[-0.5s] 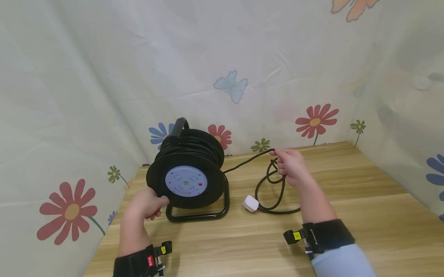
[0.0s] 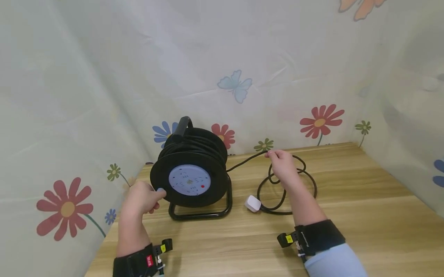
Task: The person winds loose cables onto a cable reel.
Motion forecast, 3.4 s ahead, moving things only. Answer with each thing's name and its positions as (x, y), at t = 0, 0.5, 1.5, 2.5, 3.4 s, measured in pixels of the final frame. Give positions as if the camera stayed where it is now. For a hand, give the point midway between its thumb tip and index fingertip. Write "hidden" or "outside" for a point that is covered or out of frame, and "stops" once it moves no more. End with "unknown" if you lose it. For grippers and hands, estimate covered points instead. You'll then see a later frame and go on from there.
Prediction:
left hand: (166, 197) (162, 191) (168, 175) (172, 168) (172, 168)
right hand: (270, 153) (261, 155) (239, 161) (237, 165) (269, 159)

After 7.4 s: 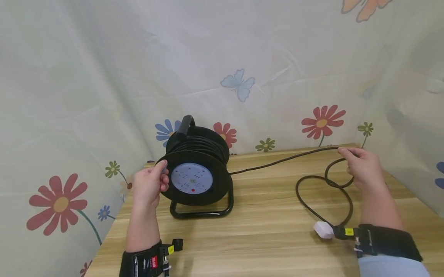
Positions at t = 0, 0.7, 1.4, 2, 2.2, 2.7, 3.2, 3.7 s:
black cable with white plug: (327, 178) (314, 182) (300, 182) (289, 184) (284, 184) (276, 185) (264, 190) hidden
left hand: (172, 165) (182, 162) (196, 158) (207, 160) (212, 161) (226, 168) (234, 184) unknown
right hand: (337, 148) (325, 149) (312, 145) (297, 146) (292, 147) (280, 148) (265, 153) unknown

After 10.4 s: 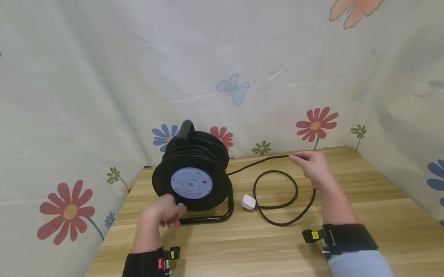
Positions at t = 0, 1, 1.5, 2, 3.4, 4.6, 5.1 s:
black cable with white plug: (281, 177) (269, 181) (262, 185) (261, 191) (265, 180) (280, 188) (294, 189)
left hand: (187, 212) (170, 200) (165, 190) (167, 178) (169, 174) stops
right hand: (291, 155) (269, 157) (256, 160) (245, 164) (268, 161) (295, 163) (315, 162)

